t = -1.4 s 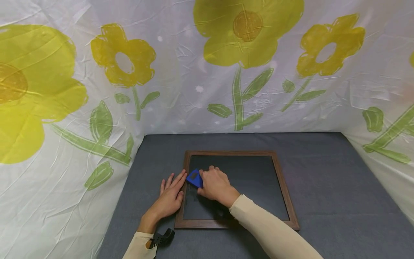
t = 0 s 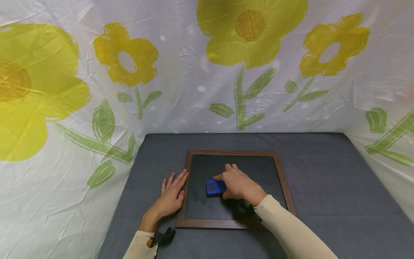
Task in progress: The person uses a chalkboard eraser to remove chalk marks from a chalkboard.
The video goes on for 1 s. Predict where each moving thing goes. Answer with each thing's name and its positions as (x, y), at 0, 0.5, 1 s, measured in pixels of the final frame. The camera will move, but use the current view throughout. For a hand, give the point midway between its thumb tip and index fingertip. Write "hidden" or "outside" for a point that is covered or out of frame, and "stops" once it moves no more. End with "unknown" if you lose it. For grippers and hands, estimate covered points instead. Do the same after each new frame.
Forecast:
blue chalkboard eraser: (217, 188) (262, 154) (301, 166)
right hand: (215, 186) (259, 156) (299, 167)

